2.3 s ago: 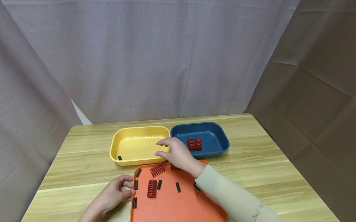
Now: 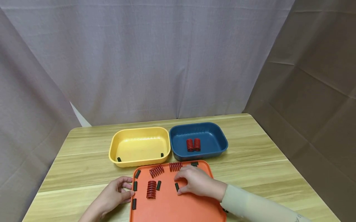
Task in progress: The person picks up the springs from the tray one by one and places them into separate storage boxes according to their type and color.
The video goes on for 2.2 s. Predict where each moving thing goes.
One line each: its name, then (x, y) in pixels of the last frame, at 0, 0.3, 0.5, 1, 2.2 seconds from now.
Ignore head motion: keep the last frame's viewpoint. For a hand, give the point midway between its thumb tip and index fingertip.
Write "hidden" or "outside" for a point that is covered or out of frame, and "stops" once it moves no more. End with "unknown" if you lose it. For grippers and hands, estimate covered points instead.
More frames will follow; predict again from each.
small dark green spring: (177, 187) (177, 187) (177, 187) (176, 181) (155, 146)
right hand: (181, 186) (182, 187) (182, 187) (182, 182) (161, 147)

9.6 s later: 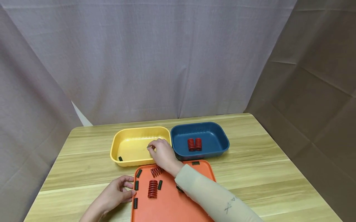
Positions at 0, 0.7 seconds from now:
small dark green spring: (150, 147) (147, 157)

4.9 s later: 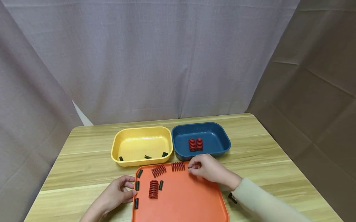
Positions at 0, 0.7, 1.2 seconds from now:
small dark green spring: (190, 168) (169, 147) (159, 141)
right hand: (195, 169) (173, 148) (164, 142)

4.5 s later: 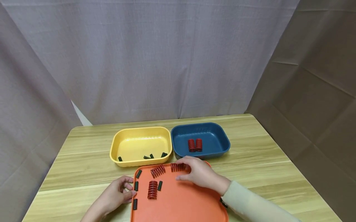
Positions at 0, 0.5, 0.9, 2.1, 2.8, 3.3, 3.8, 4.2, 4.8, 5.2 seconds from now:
large red spring: (177, 167) (178, 168) (179, 172) (179, 177) (181, 174) (188, 160) (201, 145) (208, 141) stops
right hand: (181, 169) (181, 171) (180, 172) (182, 178) (186, 175) (192, 161) (203, 145) (211, 141) stops

